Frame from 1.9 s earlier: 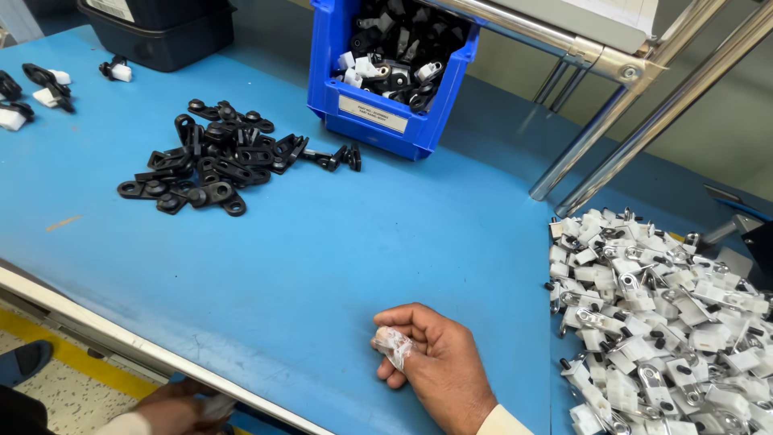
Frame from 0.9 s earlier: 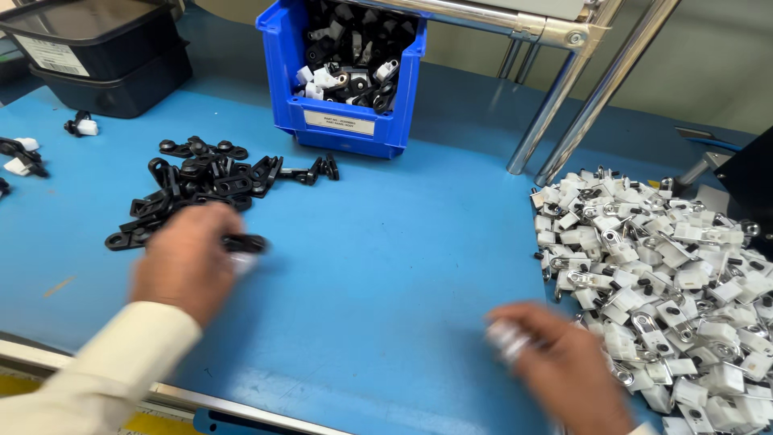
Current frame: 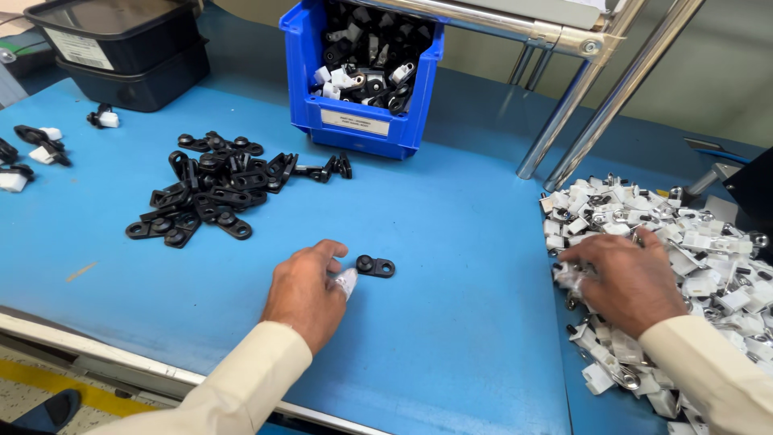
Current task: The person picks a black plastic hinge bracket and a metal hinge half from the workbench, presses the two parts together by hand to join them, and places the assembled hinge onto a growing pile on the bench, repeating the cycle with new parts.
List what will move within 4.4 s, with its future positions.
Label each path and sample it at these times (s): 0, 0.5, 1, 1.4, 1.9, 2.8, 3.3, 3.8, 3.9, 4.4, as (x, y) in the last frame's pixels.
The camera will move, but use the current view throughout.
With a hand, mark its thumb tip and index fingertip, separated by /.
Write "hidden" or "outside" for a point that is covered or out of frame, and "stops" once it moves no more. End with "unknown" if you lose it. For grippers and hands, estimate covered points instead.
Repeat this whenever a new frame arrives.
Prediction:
black plastic hinge bracket: (374, 266) (370, 267) (401, 305) (398, 296) (414, 292) hidden hidden hidden (384, 261) (395, 254)
metal hinge half with white block: (565, 273) (455, 278) (454, 288) (444, 277) (438, 284) (414, 292) (398, 282) (393, 269) (393, 265) (405, 252)
left hand: (336, 285)/(342, 251) (363, 280)/(366, 248) (400, 276)/(392, 286) (369, 281)/(367, 277) (405, 282)/(395, 282) (394, 297)/(387, 300) (380, 283)/(380, 286) (377, 266)/(377, 264) (378, 266)/(378, 262) (394, 267)/(388, 249)
right hand: (587, 281)/(566, 257) (466, 293)/(452, 261) (461, 303)/(458, 272) (447, 290)/(448, 263) (440, 295)/(439, 276) (417, 302)/(419, 278) (403, 293)/(403, 267) (403, 278)/(394, 254) (403, 273)/(393, 251) (413, 261)/(406, 239)

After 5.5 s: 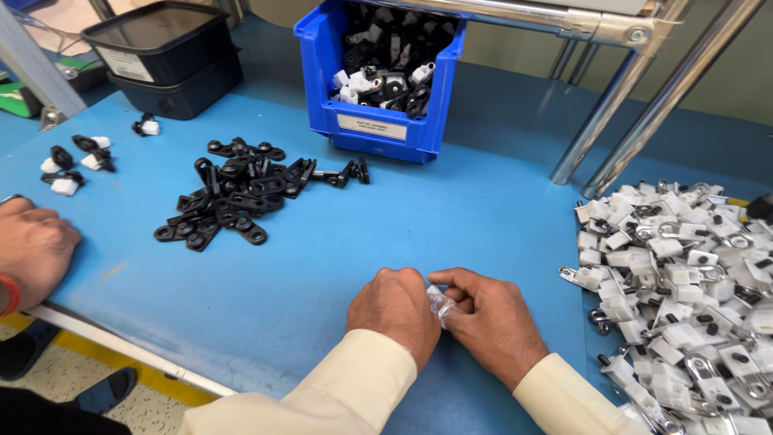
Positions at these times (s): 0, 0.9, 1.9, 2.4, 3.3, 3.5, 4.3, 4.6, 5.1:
black plastic hinge bracket: hidden (402, 295) (380, 330) (376, 316) (396, 336) (393, 339) (396, 332) (402, 336) (412, 339)
metal hinge half with white block: (435, 295) (413, 293) (390, 321) (388, 313) (405, 336) (405, 340) (388, 335) (409, 340) (422, 345)
left hand: (421, 313)/(411, 313) (398, 312)/(391, 304) (386, 351)/(378, 340) (362, 347)/(384, 304) (397, 367)/(402, 324) (392, 370)/(401, 333) (396, 356)/(389, 322) (399, 372)/(404, 331) (414, 374)/(414, 335)
right hand: (437, 305)/(431, 278) (422, 289)/(418, 293) (389, 311)/(398, 321) (425, 325)/(417, 338) (420, 333)/(408, 337) (424, 343)/(414, 343) (438, 360)/(429, 347) (434, 355)/(421, 359) (442, 349)/(427, 354)

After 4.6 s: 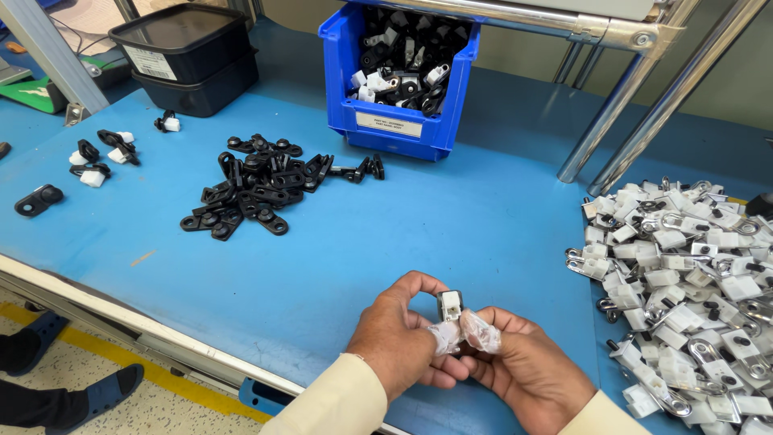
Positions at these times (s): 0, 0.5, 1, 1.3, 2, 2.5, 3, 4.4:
black plastic hinge bracket: (444, 302) (454, 305) (463, 302) (461, 298) (465, 329) (459, 317) (468, 306) (469, 314)
metal hinge half with white block: (451, 306) (463, 310) (467, 312) (456, 302) (480, 343) (457, 307) (464, 306) (464, 324)
left hand: (448, 329)/(448, 296) (461, 330)/(458, 299) (469, 323)/(460, 295) (462, 319)/(447, 291) (472, 340)/(481, 320) (439, 290)/(447, 297) (452, 301)/(452, 305) (464, 339)/(460, 296)
right hand: (472, 320)/(458, 325) (479, 315)/(464, 321) (493, 333)/(492, 319) (492, 326)/(477, 325) (506, 345)/(488, 348) (494, 311)/(478, 320) (481, 311)/(474, 310) (495, 332)/(487, 324)

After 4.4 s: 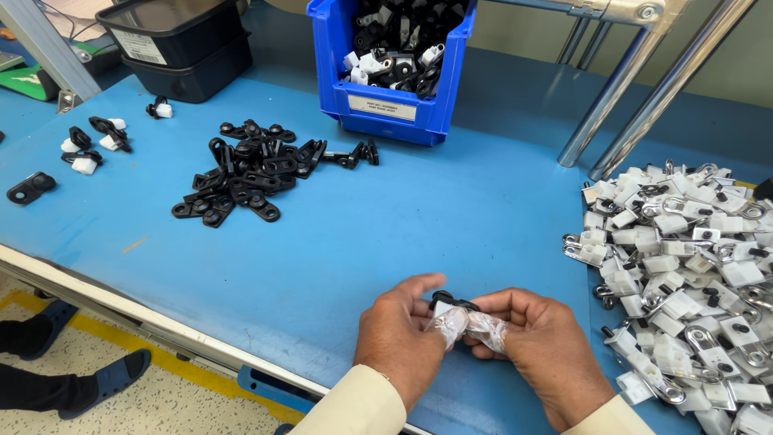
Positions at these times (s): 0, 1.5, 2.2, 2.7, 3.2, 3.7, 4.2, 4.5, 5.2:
black plastic hinge bracket: (452, 301) (458, 302) (461, 289) (466, 288) (459, 292) (480, 307) (483, 312) stops
metal hinge half with white block: (446, 312) (458, 309) (472, 291) (475, 294) (477, 294) (478, 297) (480, 302) (480, 309) (482, 316)
left hand: (444, 327)/(442, 283) (443, 321)/(446, 311) (466, 289)/(459, 291) (466, 297)/(460, 296) (468, 298)/(462, 297) (470, 300)/(467, 310) (470, 300)/(463, 314) (473, 312)/(463, 319) (467, 319)/(462, 328)
right hand: (479, 320)/(471, 312) (498, 304)/(479, 301) (499, 287)/(487, 295) (499, 282)/(484, 289) (497, 295)/(485, 291) (505, 288)/(493, 285) (502, 306)/(495, 301) (500, 307)/(487, 304) (501, 311)/(484, 309)

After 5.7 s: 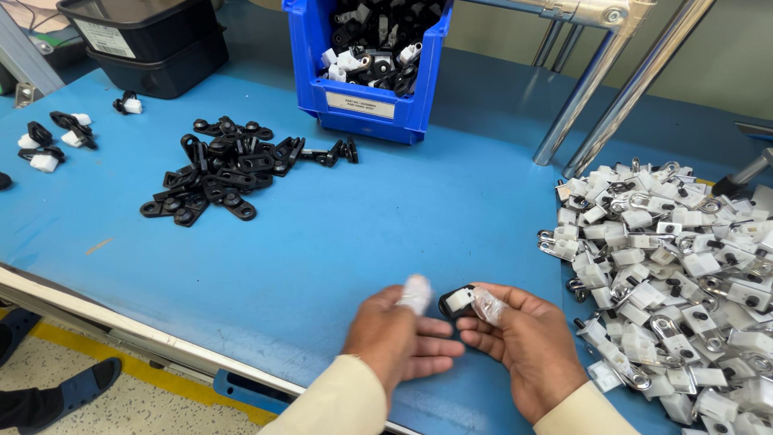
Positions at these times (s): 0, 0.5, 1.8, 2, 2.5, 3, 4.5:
black plastic hinge bracket: (452, 307) (433, 293) hidden hidden hidden hidden hidden
metal hinge half with white block: (460, 300) (440, 296) hidden hidden hidden hidden hidden
black plastic hinge bracket: (239, 207) (239, 207) (239, 207) (239, 207) (213, 207) (244, 229) (308, 328)
left hand: (419, 297)/(415, 298) (432, 317)/(429, 285) (270, 400)/(252, 423) (235, 245)/(218, 227) (222, 234)/(219, 212) (224, 255)/(214, 231) (275, 295)/(271, 291)
right hand: (487, 302)/(471, 295) (468, 289)/(455, 289) (429, 336)/(409, 318) (417, 331)/(399, 314) (378, 331)/(372, 319) (366, 345)/(354, 325) (287, 360)/(277, 316)

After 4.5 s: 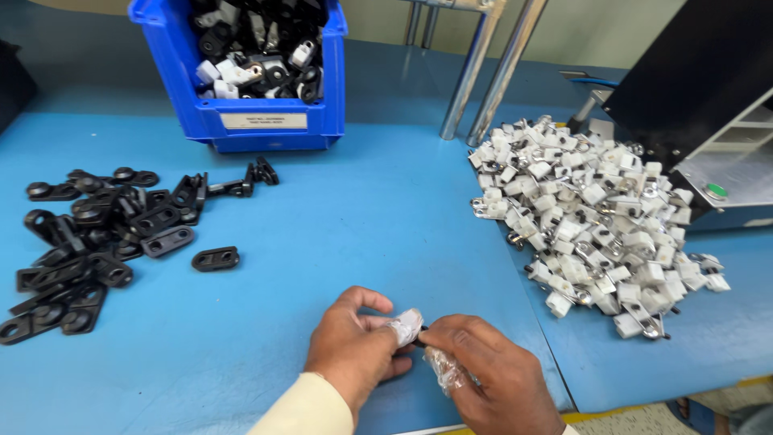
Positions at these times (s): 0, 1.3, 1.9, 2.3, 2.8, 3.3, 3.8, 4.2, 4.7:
black plastic hinge bracket: (418, 336) (477, 315) (487, 318) (491, 319) (483, 305) (476, 293) (485, 292) (495, 295) (493, 301)
metal hinge half with white block: hidden (513, 287) (509, 284) (498, 300) (488, 300) (493, 288) stops
left hand: (412, 317)/(399, 315) (460, 309)/(459, 303) (473, 309)/(469, 315) (474, 309)/(469, 313) (468, 310)/(462, 303) (496, 309)/(480, 286) (489, 302)/(481, 304) (490, 295)/(480, 301) (488, 302)/(483, 297)
right hand: (450, 364)/(428, 333) (518, 301)/(510, 267) (512, 295)/(506, 267) (500, 308)/(494, 278) (494, 308)/(480, 283) (506, 289)/(486, 279) (502, 282)/(485, 272) stops

